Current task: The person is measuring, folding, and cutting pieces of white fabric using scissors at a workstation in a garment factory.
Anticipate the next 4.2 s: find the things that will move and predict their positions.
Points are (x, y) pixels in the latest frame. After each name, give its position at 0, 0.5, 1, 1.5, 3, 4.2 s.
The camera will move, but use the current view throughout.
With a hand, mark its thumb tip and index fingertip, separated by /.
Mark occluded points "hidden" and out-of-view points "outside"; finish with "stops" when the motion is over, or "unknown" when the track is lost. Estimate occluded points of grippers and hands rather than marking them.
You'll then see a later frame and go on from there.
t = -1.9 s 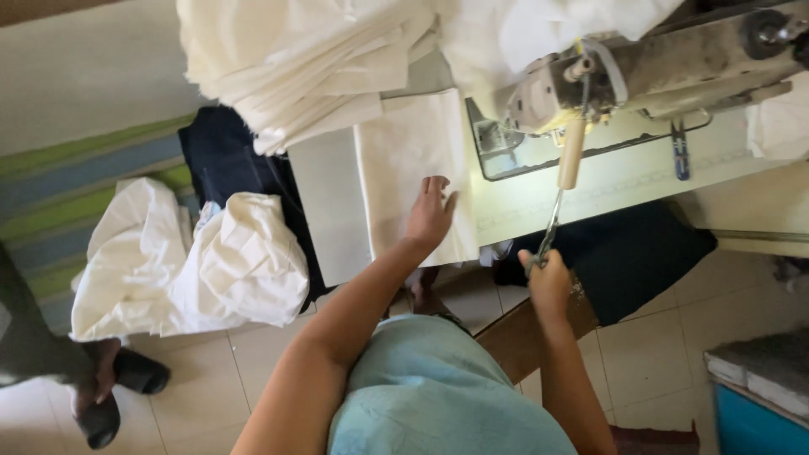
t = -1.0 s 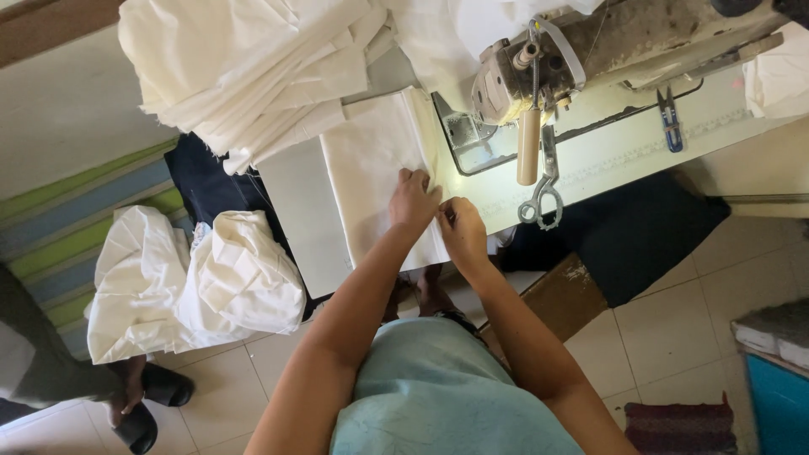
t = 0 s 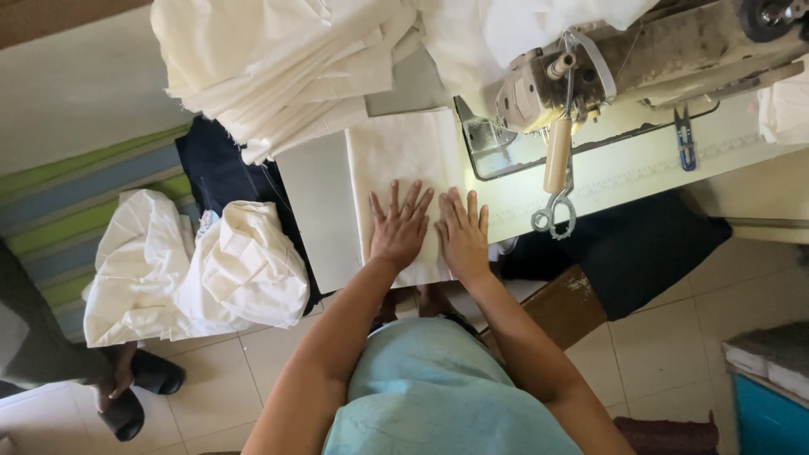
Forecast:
large metal tailor's scissors: (560, 200) (560, 200) (560, 200) (556, 200) (478, 311) (487, 310)
folded white fabric piece: (407, 192) (407, 198) (408, 199) (424, 191) (409, 175) (408, 169)
left hand: (426, 219)/(432, 191) (375, 205)/(353, 191) (369, 204)/(350, 187) (387, 199)/(374, 186) (433, 202)/(431, 169) (460, 251)/(464, 210)
right hand: (437, 221)/(447, 191) (445, 213)/(461, 204) (451, 210)/(466, 187) (546, 214)/(560, 197) (481, 365)/(483, 367) (485, 354)/(488, 365)

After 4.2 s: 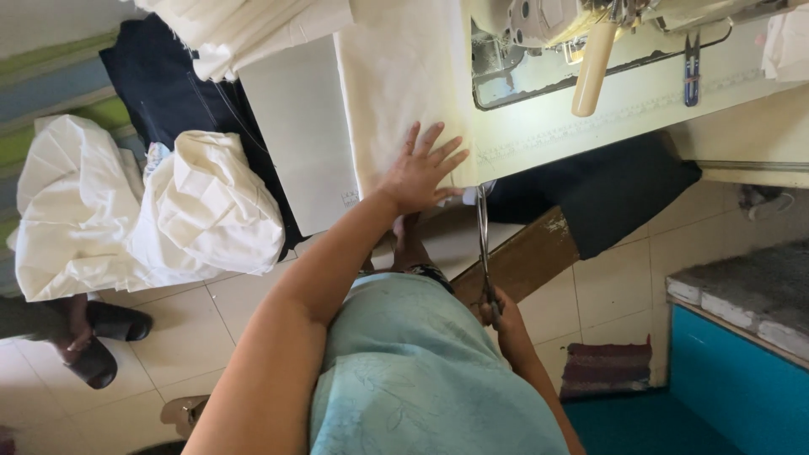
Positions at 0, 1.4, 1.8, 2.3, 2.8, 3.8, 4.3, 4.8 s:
large metal tailor's scissors: (485, 253) (422, 153) (516, 188) (606, 134) (627, 90) stops
folded white fabric piece: (402, 95) (319, 127) (345, 149) (341, 129) (354, 117) (366, 137) (367, 144) (366, 145)
creased white fabric piece: hidden (430, 87) (502, 124) (530, 123) (545, 112) stops
left hand: (457, 190)/(463, 145) (367, 167)/(355, 129) (380, 168)/(377, 133) (411, 156)/(396, 118) (412, 137)/(408, 125) (395, 123)/(404, 90) (398, 101)/(424, 67) (391, 90)/(379, 75)
right hand: (481, 297)/(481, 307) (415, 203)/(436, 209) (492, 220)/(512, 239) (570, 183)/(590, 192) (566, 125)/(565, 109) (403, 171)/(401, 142) (409, 182)/(406, 149) (415, 167)/(435, 140)

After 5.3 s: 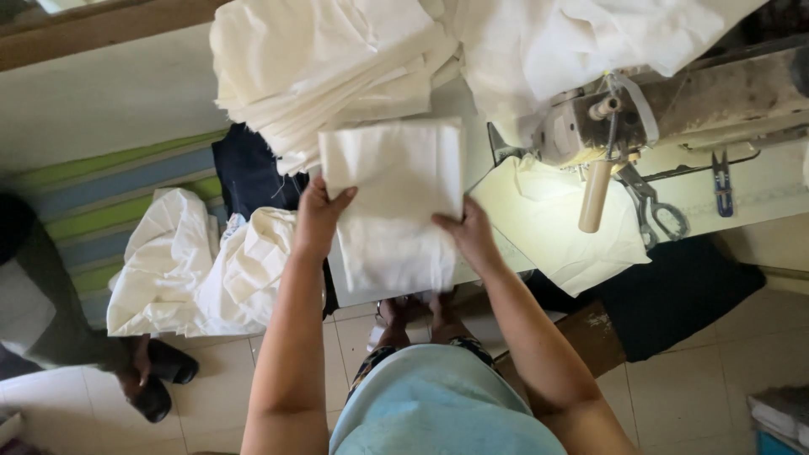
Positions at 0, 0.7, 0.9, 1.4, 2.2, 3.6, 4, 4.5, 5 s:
folded white fabric piece: (394, 202) (400, 212) (401, 217) (396, 223) (373, 235) (389, 224) (384, 223) (390, 213) (394, 226)
left hand: (359, 193)/(347, 173) (391, 267)/(384, 241) (360, 233)/(327, 221) (354, 221)/(310, 204) (316, 233)/(327, 229) (355, 170)/(350, 161) (402, 221)/(397, 192) (367, 228)/(360, 201) (373, 202)/(366, 176)
right hand: (430, 222)/(438, 207) (447, 236)/(460, 227) (445, 239)/(455, 236) (448, 244)/(459, 234) (385, 252)/(381, 239) (434, 250)/(448, 232) (437, 252)/(446, 236) (432, 257)/(429, 246) (448, 263)/(440, 256)

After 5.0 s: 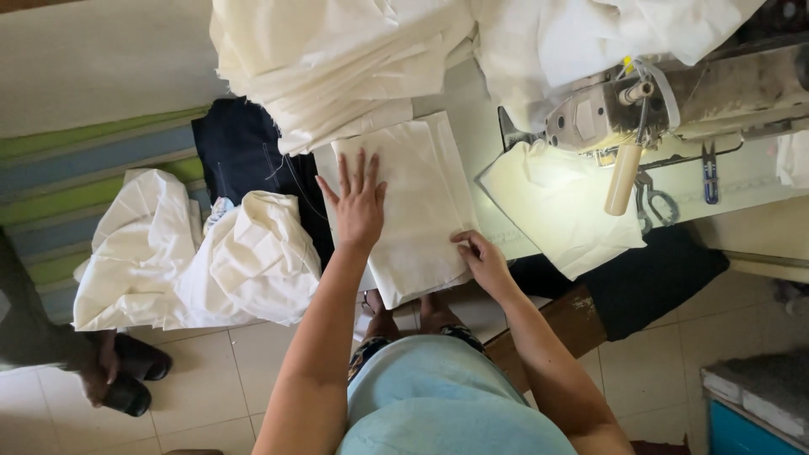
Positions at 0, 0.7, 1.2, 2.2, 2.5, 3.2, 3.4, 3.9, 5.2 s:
large metal tailor's scissors: (648, 195) (648, 195) (648, 195) (648, 195) (648, 195) (648, 195) (654, 181) (645, 183) (493, 315)
folded white fabric piece: (407, 209) (403, 213) (399, 211) (410, 205) (409, 212) (416, 206) (421, 193) (421, 193) (414, 199)
left hand: (386, 184)/(378, 157) (368, 216)/(346, 222) (392, 219)/(383, 194) (358, 227)/(344, 225) (361, 235)/(366, 238) (427, 213)/(419, 182) (422, 214)/(418, 183) (456, 151)/(453, 121) (459, 243)/(466, 214)
right hand: (460, 247)/(452, 240) (455, 250)/(446, 242) (449, 254)/(443, 246) (456, 235)/(465, 228) (449, 228)/(462, 235) (491, 217)/(495, 218) (638, 202)/(634, 198) (648, 217)/(656, 198) (490, 360)/(497, 356)

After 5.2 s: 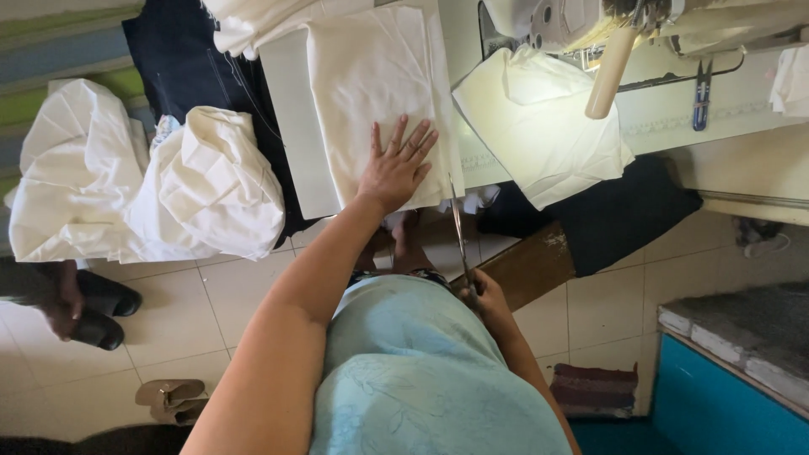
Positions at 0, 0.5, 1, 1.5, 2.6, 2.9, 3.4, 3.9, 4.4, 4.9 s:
large metal tailor's scissors: (461, 243) (458, 239) (453, 226) (445, 207) (427, 154) (427, 145) (423, 120) (462, 192) (478, 244) (522, 264)
folded white fabric piece: (379, 111) (379, 111) (377, 120) (376, 137) (368, 133) (368, 134) (365, 136) (381, 145) outside outside
creased white fabric piece: (541, 126) (541, 126) (541, 126) (541, 126) (541, 126) (541, 126) (541, 126) (541, 126) (541, 126) (513, 124)
narrow white fabric strip: hidden hidden hidden hidden hidden hidden (445, 144) (445, 144) (445, 144) (433, 164)
left hand: (429, 165)/(437, 132) (429, 164)/(432, 129) (429, 174)/(429, 139) (428, 190)/(426, 153) (412, 95)/(407, 56) (414, 95)/(407, 55) (414, 97)/(406, 56) (359, 137)/(337, 131) outside (462, 151)/(469, 124)
right hand: (456, 288)/(463, 285) (448, 283)/(461, 285) (441, 265)/(456, 273) (431, 240)/(448, 254) (420, 186)/(437, 204) (419, 178)/(437, 195) (416, 150)/(432, 170) (447, 232)/(462, 244) (474, 283)/(489, 288) (506, 303)/(527, 313)

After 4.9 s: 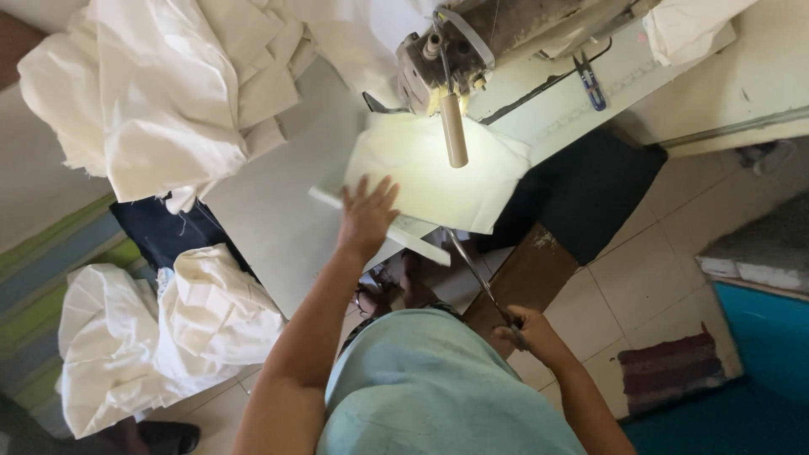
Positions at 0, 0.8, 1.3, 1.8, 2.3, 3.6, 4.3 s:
large metal tailor's scissors: (487, 291) (414, 266) (424, 268) (437, 259) (450, 248) (498, 155) (488, 174)
creased white fabric piece: (436, 171) (354, 198) (341, 193) (337, 179) (337, 203) (209, 189) (316, 208)
left hand: (398, 212)/(397, 187) (345, 207)/(330, 183) (360, 205)/(349, 177) (405, 205)/(385, 190) (377, 271)/(387, 243) (208, 259)/(187, 241) (353, 239)/(338, 212)
right hand: (489, 331)/(512, 334) (429, 307)/(451, 304) (424, 296)/(445, 295) (437, 297)/(459, 301) (447, 287)/(466, 289) (482, 191)/(496, 191) (402, 208)/(405, 197)

